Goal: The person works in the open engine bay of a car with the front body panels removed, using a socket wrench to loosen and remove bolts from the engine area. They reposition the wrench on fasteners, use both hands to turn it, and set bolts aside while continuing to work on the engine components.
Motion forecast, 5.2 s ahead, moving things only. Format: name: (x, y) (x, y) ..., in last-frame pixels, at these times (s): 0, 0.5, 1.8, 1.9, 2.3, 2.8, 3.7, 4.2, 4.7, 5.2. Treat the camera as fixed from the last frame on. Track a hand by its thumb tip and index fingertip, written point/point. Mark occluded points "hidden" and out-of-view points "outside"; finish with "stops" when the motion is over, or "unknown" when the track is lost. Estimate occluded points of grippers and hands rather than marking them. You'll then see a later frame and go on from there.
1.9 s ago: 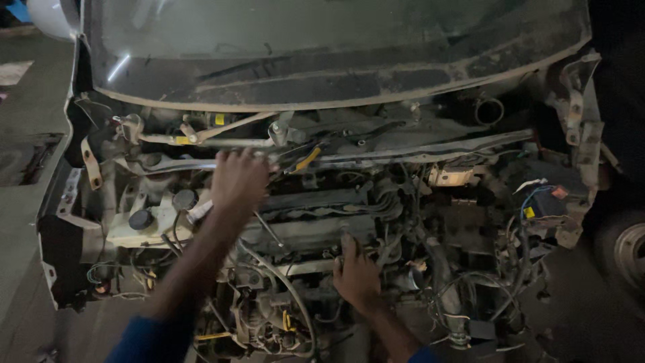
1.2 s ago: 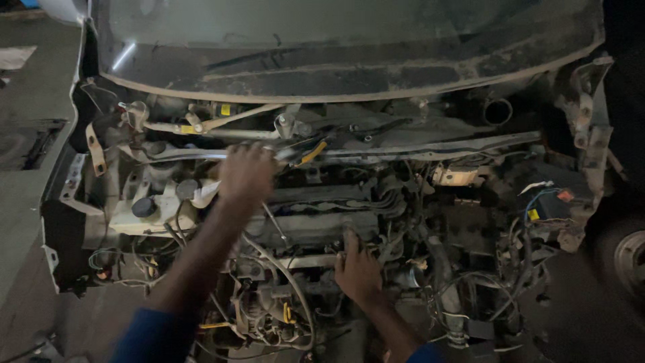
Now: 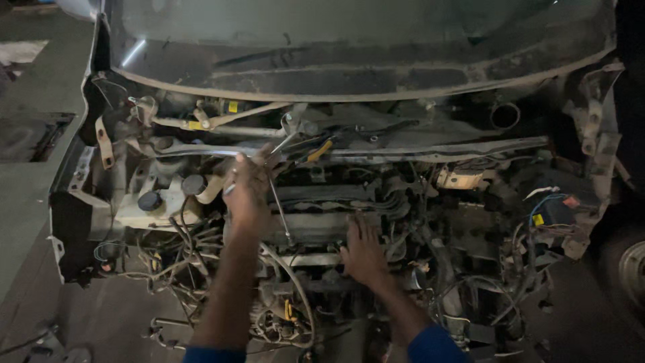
T-handle socket wrench: (274, 194) (276, 216) (266, 177) (265, 180) (268, 204) (248, 204) (274, 194) (269, 192) (262, 209) (265, 207)
left hand: (237, 161)/(257, 158) (296, 166)/(283, 163) (284, 174)/(296, 174) (278, 176)/(292, 181) (266, 225)/(263, 198) (281, 187)/(284, 174) (261, 225)/(264, 196) (212, 187)/(249, 177) (250, 178)/(271, 183) (265, 232)/(251, 211)
right hand: (341, 246)/(350, 215) (341, 251)/(350, 219) (260, 184)/(275, 166) (260, 180)/(270, 168) (265, 150)/(269, 146) (245, 211)/(238, 185) (256, 152)/(257, 149) (266, 160)/(256, 159) (256, 202)/(253, 180) (241, 179)/(239, 182)

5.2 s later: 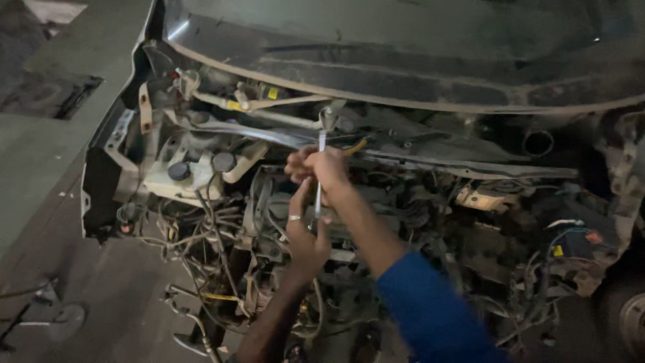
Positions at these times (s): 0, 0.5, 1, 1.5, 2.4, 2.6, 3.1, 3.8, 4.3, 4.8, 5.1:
T-handle socket wrench: (319, 187) (312, 201) (299, 166) (319, 174) (321, 183) (313, 175) (314, 190) (329, 190) (322, 195) (313, 194) (313, 196)
left hand: (322, 209)/(309, 187) (323, 170)/(331, 156) (305, 174)/(316, 193) (282, 168)/(302, 167) (324, 200)/(312, 178) (280, 181)/(303, 171) (284, 154)/(312, 155) (342, 165)/(301, 145) (320, 159)/(304, 141) (316, 158)/(310, 139) (317, 158)/(312, 141)
right hand: (298, 157)/(296, 160) (297, 189)/(304, 157) (298, 171)/(309, 174) (323, 155)/(318, 142) (303, 150)/(298, 143) (318, 149)/(311, 137) (308, 182)/(292, 165) (301, 174)/(307, 166) (301, 170)/(304, 162) (303, 169)/(307, 162) (307, 170)/(314, 169)

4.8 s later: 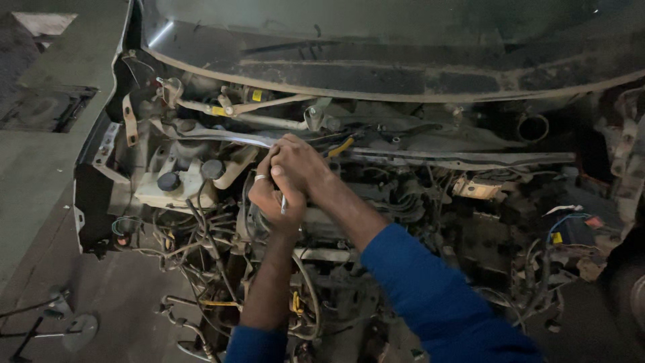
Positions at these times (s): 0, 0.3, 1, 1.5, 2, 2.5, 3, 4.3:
T-handle socket wrench: (284, 202) (285, 203) (307, 196) (313, 197) (353, 189) (380, 253) (371, 234) (383, 243)
left hand: (279, 166)/(274, 146) (280, 166)/(277, 147) (284, 262)/(286, 247) (308, 309)/(287, 276) (297, 305)/(282, 294) (308, 313)/(300, 294) (300, 305)/(297, 293) (300, 300)/(306, 296)
right hand: (277, 174)/(281, 166) (282, 175)/(289, 173) (292, 161)/(285, 151) (292, 164)/(292, 143) (321, 146)/(306, 131) (338, 265)/(327, 251) (338, 225)/(322, 215) (358, 239)/(331, 217)

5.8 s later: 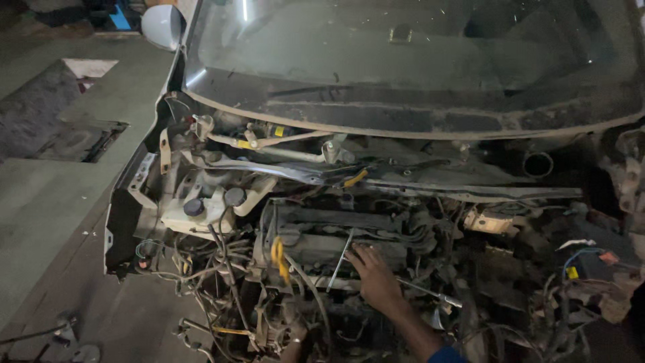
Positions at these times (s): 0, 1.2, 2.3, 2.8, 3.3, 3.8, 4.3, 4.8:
yellow-handled oil dipstick: (284, 272) (314, 132) (316, 147) stops
long grey rubber hose: (310, 286) (310, 286) (310, 286) (310, 286) (337, 313) (340, 319) (377, 294) (366, 249)
dark rubber coolant hose: (230, 277) (230, 277) (230, 277) (230, 277) (218, 278) (208, 256) (232, 291) (259, 271)
left hand: (306, 300)/(315, 290) (261, 152)/(270, 138) (242, 306)/(241, 297) (245, 310)/(240, 316) (216, 306)/(214, 302) (217, 280)/(220, 266) (283, 347)/(269, 350) outside/(304, 361)
right hand: (367, 274)/(346, 250) (366, 271)/(352, 254) (364, 273)/(352, 259) (365, 275)/(351, 259) (361, 272)/(349, 257) (286, 355)/(270, 325) (321, 362)/(306, 346) (343, 292)/(345, 282)

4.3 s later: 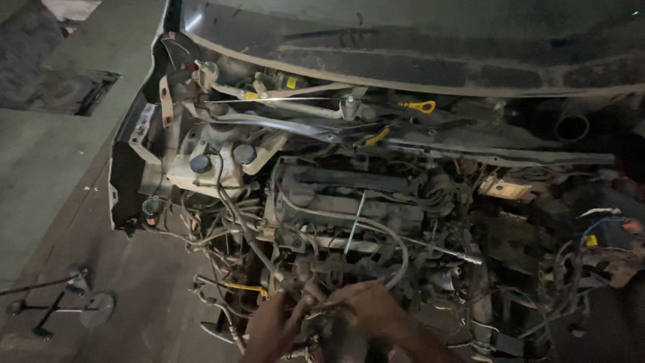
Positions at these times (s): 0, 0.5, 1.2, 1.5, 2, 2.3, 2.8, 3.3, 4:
long grey rubber hose: (403, 252) (400, 207) (352, 287) (381, 283) (396, 274) (382, 268) (380, 264) (378, 269) (365, 266)
dark rubber coolant hose: (254, 247) (290, 226) (268, 250) (268, 250) (268, 250) (246, 239) (241, 245) (224, 188) (256, 243)
left hand: (304, 300)/(290, 302) (325, 323)/(323, 313) (361, 258)/(367, 256) (408, 297)/(416, 294) (286, 230)/(294, 221) (229, 188)/(214, 184) (186, 217)/(174, 233) (223, 175)/(217, 190) (230, 201)/(245, 198)
right hand: (343, 315)/(328, 300) (372, 250)/(373, 240) (357, 267)/(348, 257) (355, 238)/(348, 214) (399, 233)/(389, 207) (379, 230)/(381, 208) (380, 229)/(378, 210) (382, 231)/(379, 210) (386, 231)/(375, 216)

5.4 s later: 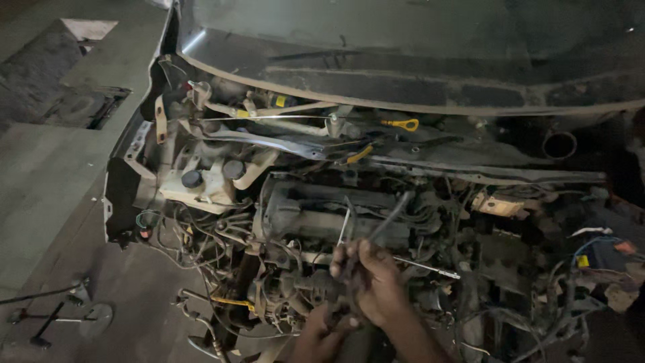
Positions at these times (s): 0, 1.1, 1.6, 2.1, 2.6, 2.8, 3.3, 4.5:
long grey rubber hose: (365, 247) (190, 90) (229, 109) (217, 121) (221, 122) (217, 122) (187, 29) outside
dark rubber coolant hose: (348, 297) (119, 136) (171, 78) (168, 85) (168, 99) (167, 106) (119, 58) outside
left hand: (357, 325)/(357, 305) (178, 109)/(179, 92) (223, 108)/(233, 93) (228, 130)/(241, 113) (254, 137)/(258, 129) (244, 136)/(258, 112) (173, 74)/(161, 39) (506, 153)/(489, 151)
right hand: (368, 240)/(352, 253) (360, 263)/(370, 248) (361, 264)/(369, 248) (361, 264)/(369, 248) (361, 265)/(370, 250) (361, 265)/(371, 251) (361, 262)/(373, 245) (607, 140)/(606, 124)

